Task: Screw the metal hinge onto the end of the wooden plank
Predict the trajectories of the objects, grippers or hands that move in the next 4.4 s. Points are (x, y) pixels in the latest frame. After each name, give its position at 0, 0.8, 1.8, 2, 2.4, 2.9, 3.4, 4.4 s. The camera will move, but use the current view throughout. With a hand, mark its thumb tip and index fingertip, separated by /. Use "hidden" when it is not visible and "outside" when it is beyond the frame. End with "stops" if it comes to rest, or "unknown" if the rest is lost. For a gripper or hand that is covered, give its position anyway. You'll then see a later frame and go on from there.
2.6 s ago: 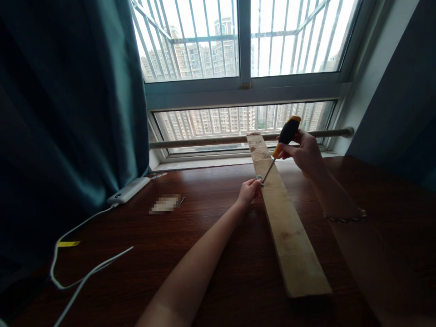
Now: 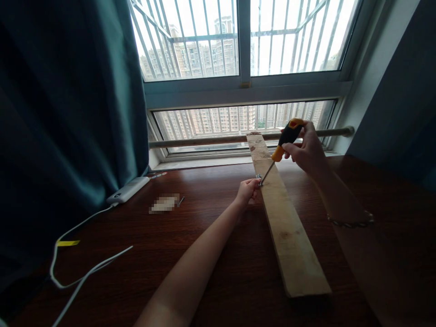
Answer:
black and yellow screwdriver: (279, 153) (278, 152) (278, 151) (279, 151) (280, 151) (284, 154) (305, 143) (291, 185)
right hand: (278, 142)/(288, 122) (281, 143)/(293, 121) (287, 140)/(297, 117) (283, 144)/(296, 118) (281, 140)/(300, 118) (278, 143)/(300, 124) (301, 128)/(318, 114) (284, 182)/(290, 179)

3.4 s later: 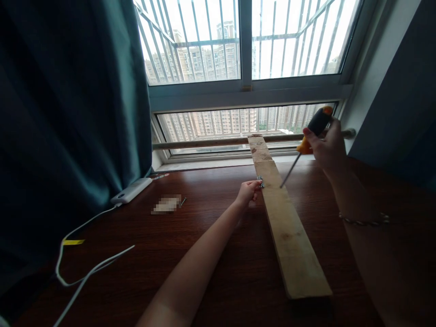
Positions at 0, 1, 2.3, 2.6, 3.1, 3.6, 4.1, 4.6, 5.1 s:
black and yellow screwdriver: (305, 145) (292, 186) hidden hidden hidden hidden hidden hidden hidden
pair of metal screws: (262, 183) (262, 183) (261, 183) (261, 183) (264, 182) (261, 178) (261, 177) stops
right hand: (301, 131)/(318, 117) (285, 184)/(291, 181) (261, 185)/(263, 184) (262, 183)/(263, 183) (264, 180)/(265, 181) (262, 179)/(264, 177) (261, 177)/(261, 176) (261, 177)/(262, 176) (260, 174)/(262, 172)

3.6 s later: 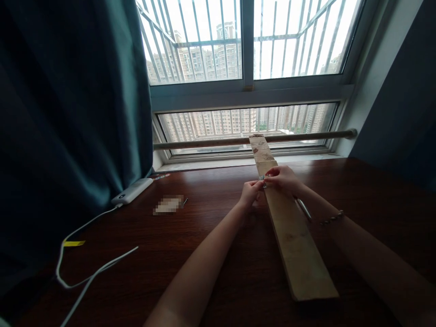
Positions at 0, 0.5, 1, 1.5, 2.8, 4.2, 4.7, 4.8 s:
small metal hinge: (262, 181) (261, 181) (261, 180) (262, 181) (224, 183) (162, 205) stops
left hand: (263, 181)/(265, 187) (264, 181)/(264, 187) (264, 180)/(263, 188) (265, 181)/(264, 188) (223, 183)/(223, 178) (169, 204)/(165, 199) stops
right hand: (265, 179)/(266, 177) (263, 178)/(264, 177) (263, 177)/(264, 176) (263, 174)/(264, 173) (266, 171)/(268, 169) stops

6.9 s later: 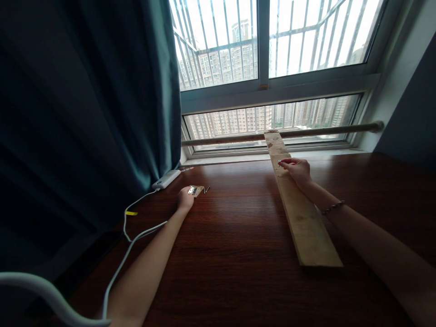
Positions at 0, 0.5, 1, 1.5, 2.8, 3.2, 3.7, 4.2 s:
pair of metal screws: (279, 163) (279, 163) (246, 190) (247, 198) (243, 201) (211, 191) (213, 189) (209, 188)
left hand: (195, 191)/(195, 188) (197, 192)/(197, 191) (236, 196)/(237, 188) (247, 202)/(250, 202) (242, 204)/(245, 202) (214, 192)/(212, 192) (214, 189)/(211, 191) (210, 188)/(208, 190)
right hand: (279, 162)/(281, 161) (279, 162)/(282, 161) (249, 188)/(249, 187) (246, 201)/(246, 200) (244, 206)/(243, 201) (244, 207)/(243, 203) stops

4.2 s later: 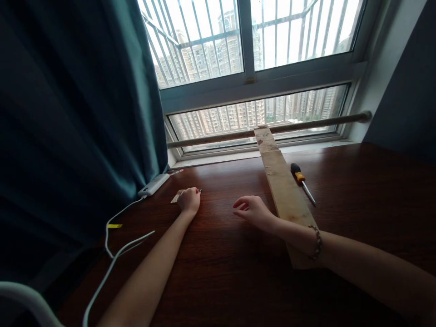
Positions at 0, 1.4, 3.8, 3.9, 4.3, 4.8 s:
black and yellow screwdriver: (300, 179) (300, 179) (302, 174) (294, 172) (263, 216) (217, 192)
long wooden plank: (286, 195) (288, 197) hidden (165, 181) stops
left hand: (200, 192)/(198, 194) (247, 204)/(249, 199) unknown
right hand: (234, 212)/(233, 210) (300, 198)/(296, 198) (321, 185)/(318, 188) (318, 184)/(315, 188) (296, 214)/(294, 220) (302, 199)/(288, 211)

